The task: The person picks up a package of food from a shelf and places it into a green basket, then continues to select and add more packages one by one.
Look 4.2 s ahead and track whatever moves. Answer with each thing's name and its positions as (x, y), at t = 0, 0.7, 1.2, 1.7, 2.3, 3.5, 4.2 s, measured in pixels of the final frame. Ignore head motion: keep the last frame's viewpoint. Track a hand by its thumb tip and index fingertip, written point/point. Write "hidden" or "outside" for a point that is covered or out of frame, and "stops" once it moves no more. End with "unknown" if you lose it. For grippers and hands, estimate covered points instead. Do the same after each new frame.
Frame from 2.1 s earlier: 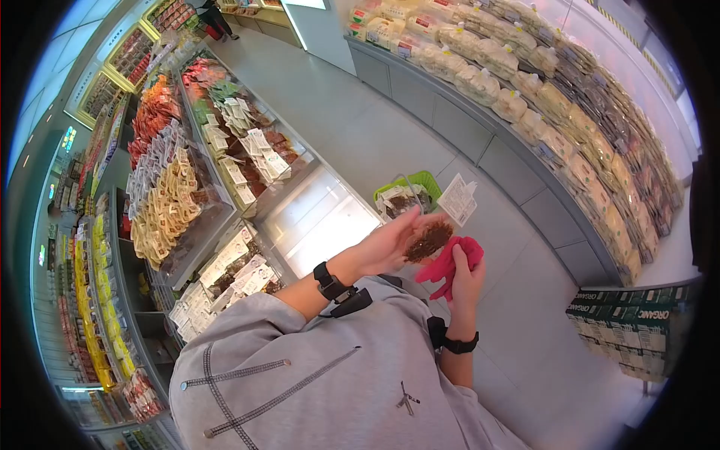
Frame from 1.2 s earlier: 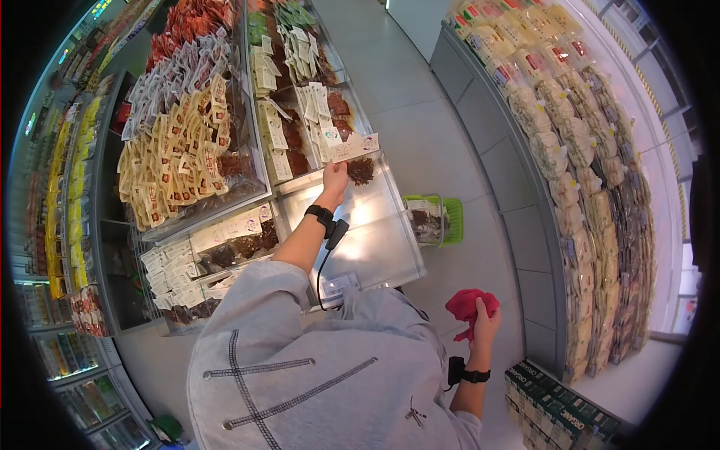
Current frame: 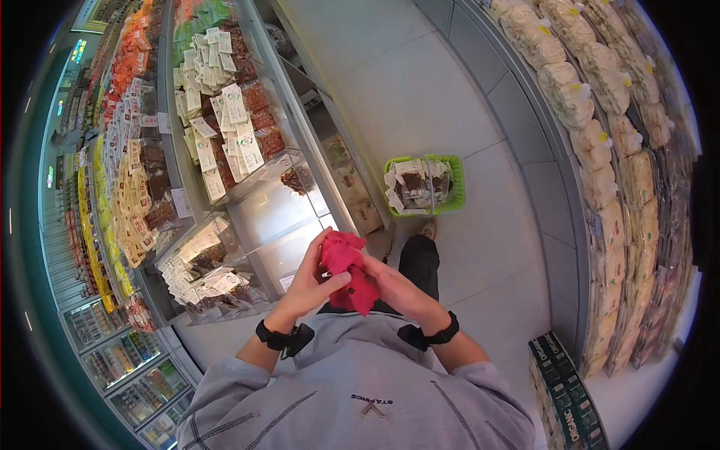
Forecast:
red cloth: (348, 270) (340, 296) (341, 292) (338, 295) (298, 326) (250, 308) (256, 307)
green shopping basket: (424, 184) (425, 181) (425, 183) (429, 178) (446, 279) (236, 330) (243, 326)
left hand: (346, 273)/(335, 235) (338, 300)/(323, 286) (336, 297)/(325, 284) (337, 297)/(326, 283) (291, 326)/(286, 303) (239, 318)/(236, 309) (262, 339)/(260, 329)
right hand: (379, 269)/(351, 253) (425, 192)/(441, 189) (454, 180)/(469, 186) (429, 180)/(431, 191) (493, 278)/(486, 301) (253, 379)/(261, 386) (255, 377)/(260, 387)

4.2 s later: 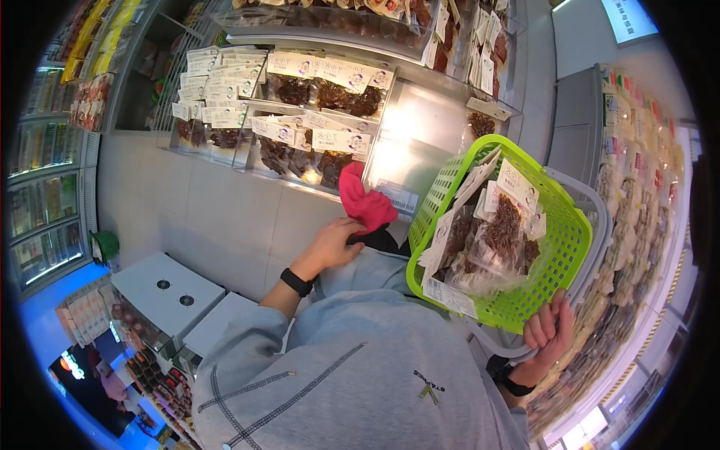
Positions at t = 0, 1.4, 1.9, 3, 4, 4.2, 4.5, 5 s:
green shopping basket: (497, 234) (525, 290) (536, 295) (530, 256) (531, 249) (532, 250) (534, 250) (540, 254)
clear snack packet with white label: (505, 216) (523, 284) (549, 276) (497, 97) (498, 113) (488, 124) (485, 130) (503, 135)
left hand: (360, 243)/(363, 229) (527, 292)/(529, 247) (560, 267)/(560, 259) (491, 83)/(489, 84) (490, 102)/(478, 107) (485, 108)/(475, 111) (481, 110)/(469, 110) (533, 205)/(542, 184)
right hand: (569, 298)/(557, 311) (543, 340)/(531, 348) (547, 342)/(534, 350) (556, 335)/(545, 340) (557, 333)/(546, 339) stops

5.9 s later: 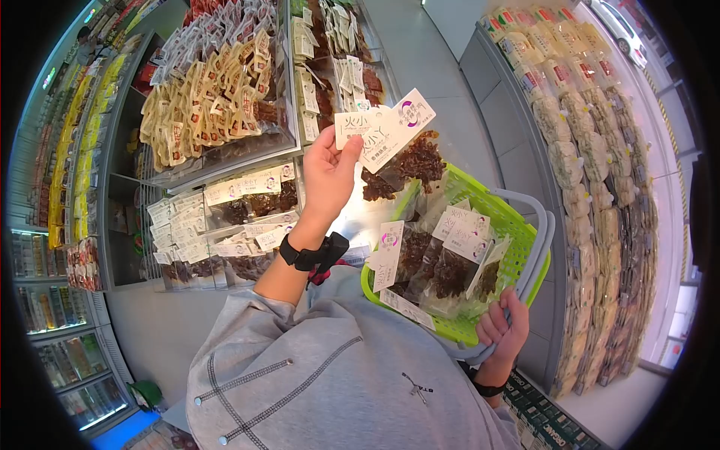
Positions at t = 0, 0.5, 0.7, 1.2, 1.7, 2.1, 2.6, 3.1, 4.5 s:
green shopping basket: (456, 256) (445, 251) (445, 249) (446, 243) stops
pair of clear snack packets with white labels: (398, 151) (354, 121) (378, 139) (383, 125) (393, 160) (394, 162) (393, 159) (391, 151) (375, 144)
clear snack packet with white label: (405, 255) (405, 255) (405, 255) (405, 255) (405, 255) (405, 255) (405, 255) (405, 255) (400, 203)
left hand: (358, 138)/(357, 126) (327, 109)/(321, 103) (359, 123)/(353, 118) (371, 120)/(366, 116) (380, 154)/(379, 149) (383, 162)/(378, 155) (381, 157)/(379, 154) (377, 149)/(373, 142) (377, 174)/(383, 178)

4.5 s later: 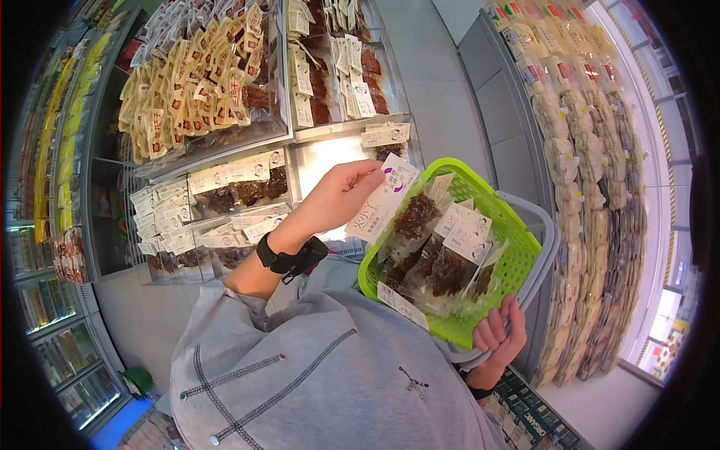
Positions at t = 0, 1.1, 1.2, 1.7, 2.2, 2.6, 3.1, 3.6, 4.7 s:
green shopping basket: (450, 252) (448, 251) (447, 251) (449, 248) (451, 247) (450, 245) (452, 246) (456, 253) (502, 275)
clear snack packet with white label: (405, 210) (376, 111) (383, 113) (390, 149) (389, 153) (389, 152) (390, 146) (390, 146) hidden
clear snack packet with white label: hidden hidden hidden hidden hidden hidden (424, 210) (434, 206) (511, 233)
left hand: (384, 179)/(389, 183) (355, 104)/(351, 92) (376, 114)/(371, 101) (381, 123)/(376, 114) (372, 135)/(368, 130) (373, 136)/(364, 126) (411, 175)/(413, 167) (415, 216)/(451, 187) (412, 199)/(406, 193)
right hand: (518, 302)/(508, 312) (518, 302)/(507, 312) (518, 302)/(507, 312) (519, 301)/(508, 312) (519, 299)/(509, 309) (520, 299)/(510, 309) (520, 298)/(510, 308) (520, 299)/(510, 310) (537, 308)/(532, 313)

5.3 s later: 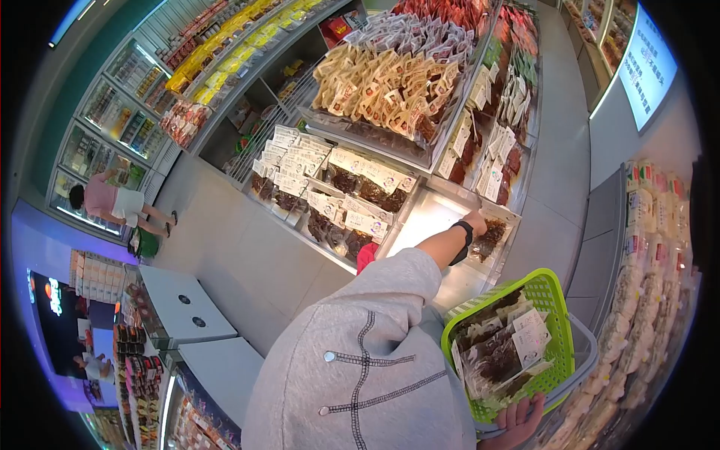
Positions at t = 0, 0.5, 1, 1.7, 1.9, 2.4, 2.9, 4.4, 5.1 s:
green shopping basket: (506, 349) hidden hidden (501, 311) (503, 313) (507, 310) (509, 306) (498, 310) (503, 320)
clear snack packet with white label: (512, 352) (512, 352) (515, 336) (519, 314) (521, 317) (527, 318) (514, 308) (515, 300) (521, 232)

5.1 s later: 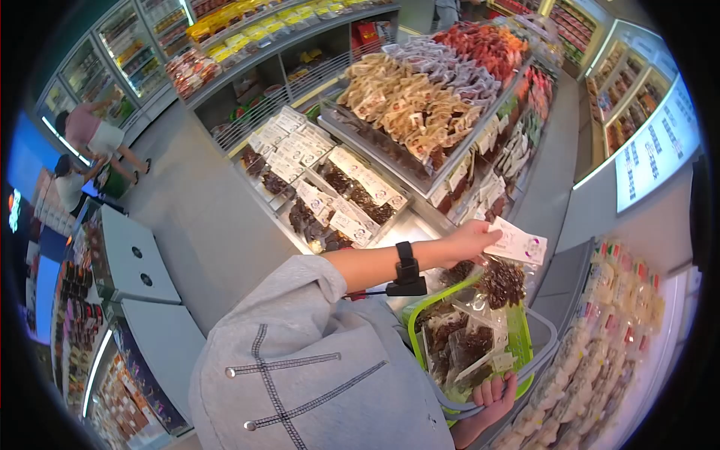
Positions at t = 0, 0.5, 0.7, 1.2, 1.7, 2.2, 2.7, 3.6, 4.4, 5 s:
green shopping basket: (470, 343) (490, 340) (492, 337) (495, 332) (498, 344) (495, 356) (496, 362) (494, 365) (494, 365) (496, 356)
clear snack packet with white label: (506, 270) (499, 214) (483, 223) (466, 265) (481, 270) (505, 279) stops
clear snack packet with white label: hidden (492, 338) (492, 338) (492, 338) (492, 338) (484, 341) (483, 342) (473, 350) (481, 333) (501, 225)
left hand: (502, 233)/(501, 245) (488, 186)/(489, 193) (481, 202)/(480, 205) (467, 253)/(461, 247) (522, 280)/(521, 270) (469, 337)/(483, 318) (481, 334)/(488, 314) (481, 335)/(480, 328) (479, 314)/(479, 309) (481, 221)/(484, 215)
right hand: (516, 377)/(510, 376) (509, 387)/(502, 388) (511, 385)/(504, 384) (511, 379)/(504, 381) (509, 378)/(503, 379) (507, 378)/(501, 380) (509, 378)/(502, 380) (509, 380)/(503, 381) (511, 380)/(505, 383) (507, 398)/(502, 399)

